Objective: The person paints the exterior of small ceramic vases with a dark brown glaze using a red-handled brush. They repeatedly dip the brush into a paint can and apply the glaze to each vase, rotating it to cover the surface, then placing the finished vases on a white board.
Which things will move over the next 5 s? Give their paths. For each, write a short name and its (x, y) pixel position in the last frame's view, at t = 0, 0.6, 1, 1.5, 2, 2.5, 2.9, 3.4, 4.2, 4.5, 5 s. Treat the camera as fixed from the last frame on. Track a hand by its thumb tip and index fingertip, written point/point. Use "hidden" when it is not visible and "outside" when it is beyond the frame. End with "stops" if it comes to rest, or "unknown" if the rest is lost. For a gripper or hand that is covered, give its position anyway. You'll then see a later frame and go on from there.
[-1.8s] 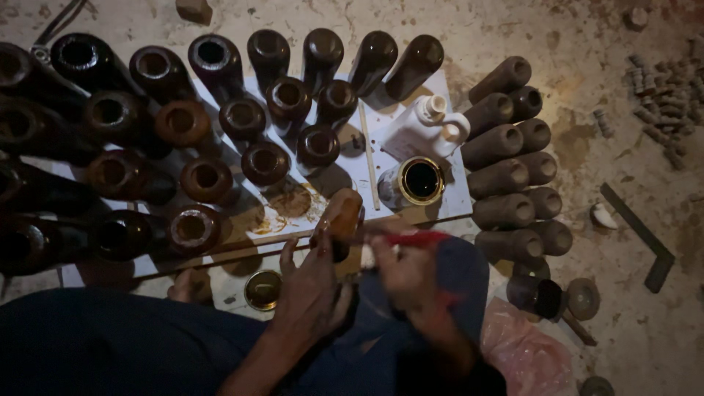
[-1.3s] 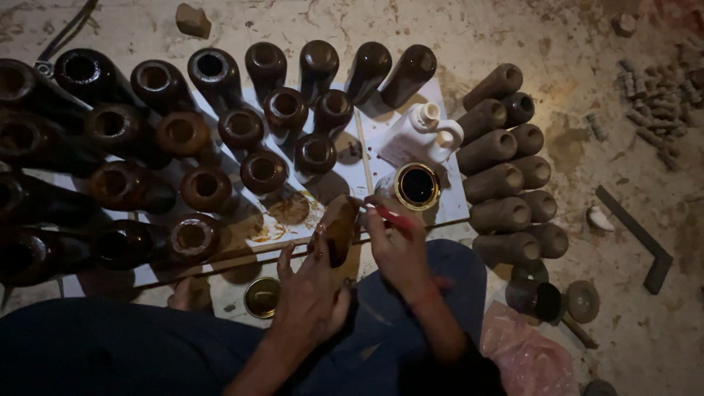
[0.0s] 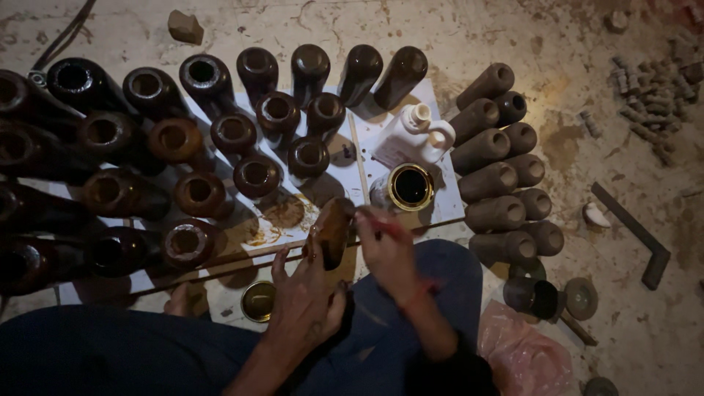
red-handled paintbrush: (380, 224) (371, 258) (374, 252) (419, 237) (447, 228) (455, 225) (457, 217) (453, 169) (484, 188) (397, 227) (385, 251)
small brown ceramic vase: (331, 231) (327, 232) (321, 230) (323, 225) (359, 212) (338, 217) (322, 222) (303, 227) (313, 240) (315, 240) (322, 242)
left hand: (338, 289)/(314, 237) (337, 292)/(294, 228) (330, 283)/(279, 225) (323, 276)/(285, 216) (346, 216)/(400, 175) (353, 213)/(384, 150) (370, 207)/(330, 145) (315, 276)/(274, 236) (322, 304)/(301, 256) (324, 304)/(299, 250) (336, 305)/(313, 258)
right hand: (365, 217)/(363, 210) (356, 250)/(354, 237) (356, 248)/(353, 233) (418, 233)/(401, 226) (454, 225)/(441, 211) (466, 221)/(457, 209) (465, 216)/(455, 205) (434, 166)/(437, 165) (476, 178)/(465, 188) (387, 225)/(374, 230) (369, 252)/(359, 251)

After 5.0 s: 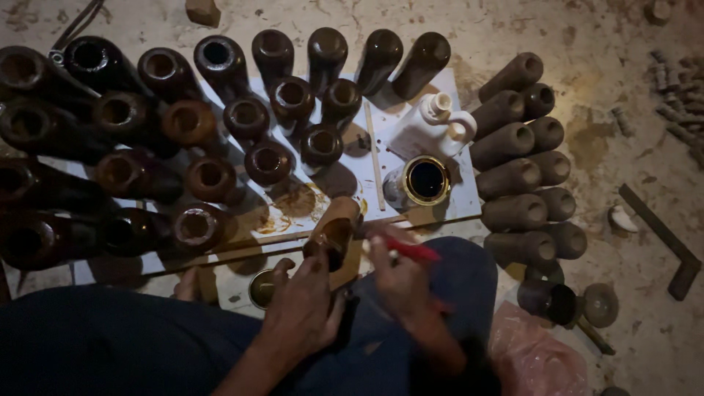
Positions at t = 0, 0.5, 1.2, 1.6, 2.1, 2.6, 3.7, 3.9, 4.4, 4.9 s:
red-handled paintbrush: (396, 245) (398, 276) (390, 250) (401, 232) (386, 221) (398, 246) (393, 214) (388, 245) (397, 245) (396, 285)
left hand: (343, 296)/(322, 249) (338, 296)/(314, 236) (338, 295)/(318, 236) (338, 297)/(321, 240) (338, 297)/(323, 240) (336, 296)/(319, 246) (336, 299)/(330, 252) (337, 303)/(332, 251) (336, 302)/(324, 240) (332, 279)/(303, 221)
right hand: (380, 245)/(369, 244) (377, 264)/(360, 258) (378, 243)/(370, 238) (385, 228)/(373, 226) (378, 218)/(372, 212) (384, 238)/(371, 236) (374, 220)/(372, 203) (369, 243)/(359, 231) (375, 244)/(361, 236) (381, 274)/(372, 255)

